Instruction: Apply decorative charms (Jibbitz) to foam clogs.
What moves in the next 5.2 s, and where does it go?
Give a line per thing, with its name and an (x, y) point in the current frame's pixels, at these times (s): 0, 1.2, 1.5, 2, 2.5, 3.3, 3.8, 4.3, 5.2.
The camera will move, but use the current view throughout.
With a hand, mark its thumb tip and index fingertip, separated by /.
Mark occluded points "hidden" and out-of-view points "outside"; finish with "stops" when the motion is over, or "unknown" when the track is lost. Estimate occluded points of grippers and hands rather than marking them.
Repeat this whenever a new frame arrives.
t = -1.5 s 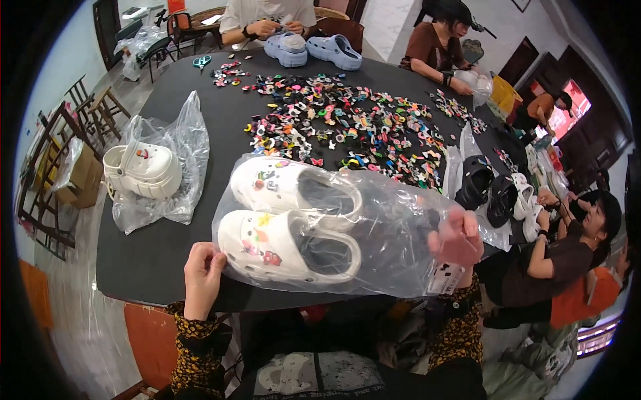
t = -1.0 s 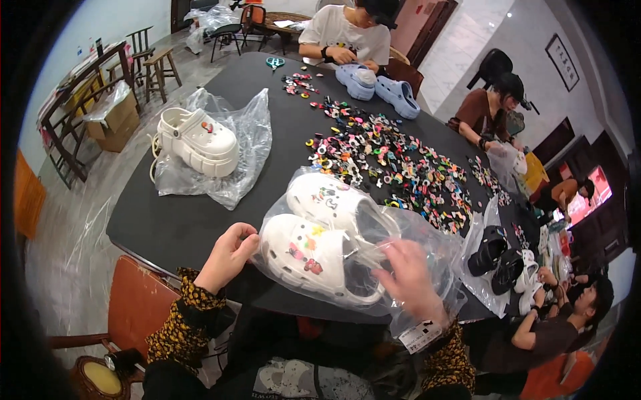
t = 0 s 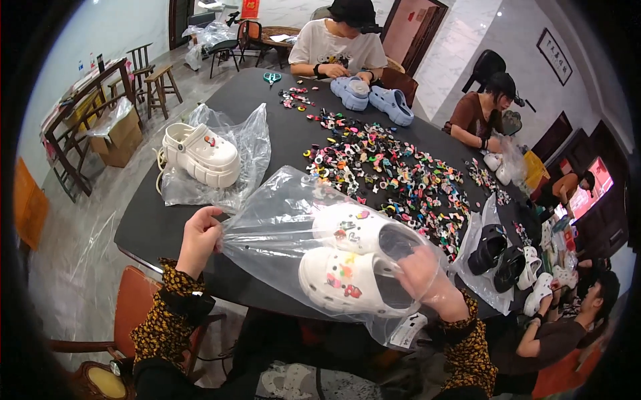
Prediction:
clear plastic bag: (316, 245) (285, 227) (276, 206) (297, 209) (295, 186) stops
white clog with yellow star and red charms: (356, 282) (362, 284) (412, 276) (428, 259) (316, 236) (305, 227) stops
white clog with orange and letter charms: (369, 234) (383, 238) (439, 236) (457, 218) (372, 225) (355, 274) (365, 275) (360, 277) (349, 277)
left hand: (218, 230)/(222, 214) (224, 149)/(224, 161) (192, 129)/(191, 142) (327, 277)/(344, 254) (301, 250)/(308, 240) (276, 224)/(281, 210) (327, 279)/(341, 250) (356, 315)/(347, 299) (350, 305)/(352, 284)
right hand: (398, 272)/(404, 268) (410, 281)/(413, 276) (452, 279)/(455, 271) (468, 247)/(473, 244) (356, 259)/(361, 251) (293, 318)/(291, 297) (354, 307)/(356, 293) (441, 249)/(439, 243) (423, 232)/(420, 231)

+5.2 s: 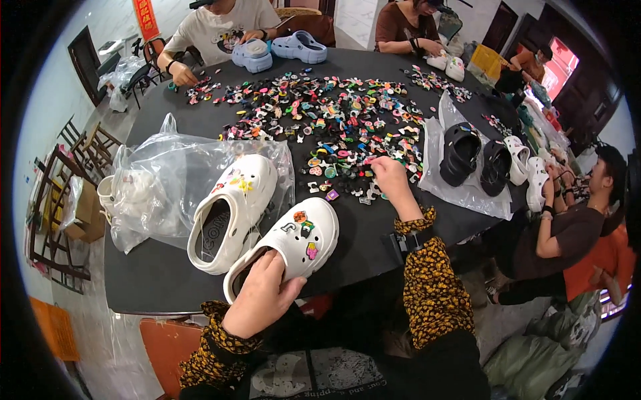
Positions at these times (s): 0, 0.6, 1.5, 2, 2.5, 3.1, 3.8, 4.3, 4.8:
small green charm: hidden hidden hidden hidden (340, 195) (306, 260) (304, 261) (313, 260) (305, 259)
left hand: (299, 280)/(291, 256) (297, 277)/(289, 268) (300, 277)/(288, 272) (299, 279)/(288, 271) (298, 278)/(287, 271) (297, 276)/(288, 263) (296, 277)/(288, 261) (299, 278)/(288, 267) (297, 279)/(289, 268)
right hand: (373, 163)/(370, 162) (379, 165)/(377, 155) (358, 175)/(355, 173) (351, 183)/(348, 182) (347, 200)/(344, 197) (317, 260)/(312, 256) (311, 271)/(309, 254) (318, 268)/(320, 260) (312, 270)/(313, 259)

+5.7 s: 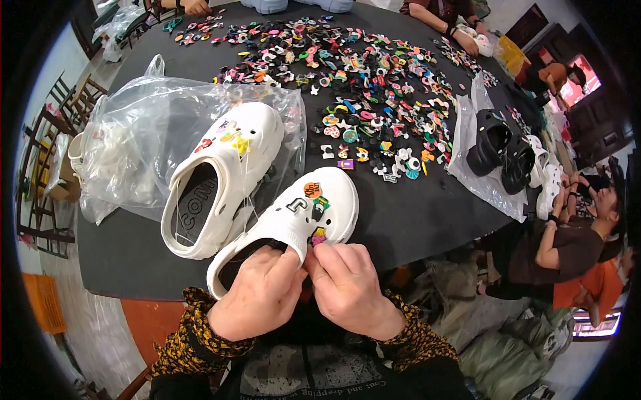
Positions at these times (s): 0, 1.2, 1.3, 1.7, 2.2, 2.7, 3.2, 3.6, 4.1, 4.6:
white clog with yellow star and red charms: (220, 178) (229, 162) (230, 162) (231, 171) (231, 170) (233, 158) (228, 143) (246, 150) (246, 159) (246, 152)
white clog with orange and letter charms: (287, 228) (280, 246) stops
small yellow charm with black back: hidden hidden hidden hidden (397, 142) (355, 142) (245, 210) (216, 186) hidden hidden
left hand: (298, 274)/(301, 263) (229, 191)/(207, 173) (231, 187)/(210, 169) (220, 177)/(230, 179) (222, 146)/(239, 155) (217, 170)/(230, 178) (226, 185)/(243, 173) (257, 204)/(265, 202) (241, 220)/(250, 173) (248, 178)/(254, 148)
right hand: (314, 271)/(314, 249) (414, 162)/(410, 157) (408, 150)/(405, 147) (385, 142)/(391, 141) (401, 134)/(395, 133) (361, 140)/(352, 135) (255, 209)/(240, 205) (234, 179)/(219, 176) (195, 306)/(189, 292) (207, 304)/(204, 296)

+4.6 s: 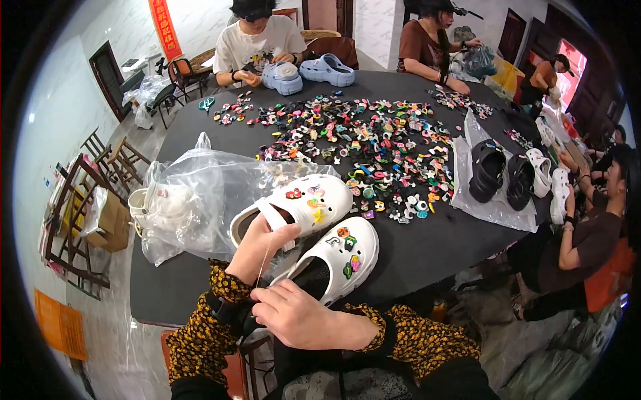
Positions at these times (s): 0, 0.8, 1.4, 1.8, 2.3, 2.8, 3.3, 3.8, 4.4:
left hand: (297, 226)/(298, 207) (285, 224)/(294, 210) (297, 218)/(303, 205) (301, 219)/(305, 211) (301, 220)/(307, 212) (300, 223)/(309, 212) (300, 224)/(309, 214) (297, 224)/(306, 213) (290, 225)/(301, 211)
right hand: (263, 321)/(262, 312) (316, 256)/(315, 249) (334, 206)/(331, 200) (339, 206)/(337, 201) (339, 208)/(336, 203) (339, 218)/(333, 207) (345, 227)/(336, 215) (343, 226)/(329, 212) (343, 231)/(332, 215)

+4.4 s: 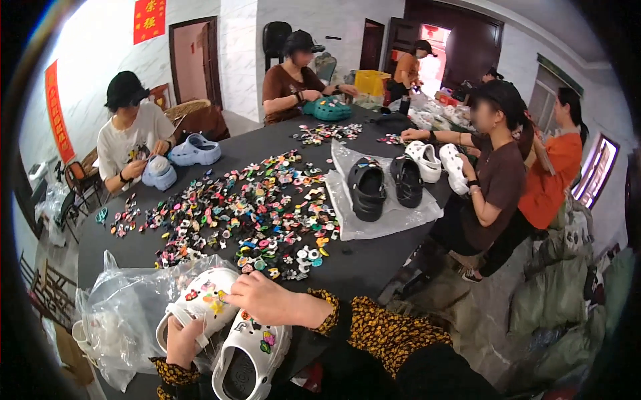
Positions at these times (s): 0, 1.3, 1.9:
white clog with orange and letter charms: (250, 355) (249, 347) (217, 345)
left hand: (200, 321)/(203, 305) (223, 346)/(222, 322) (172, 301)/(174, 305)
right hand: (248, 308)/(230, 299) (279, 312)/(274, 296) (250, 342)/(234, 319)

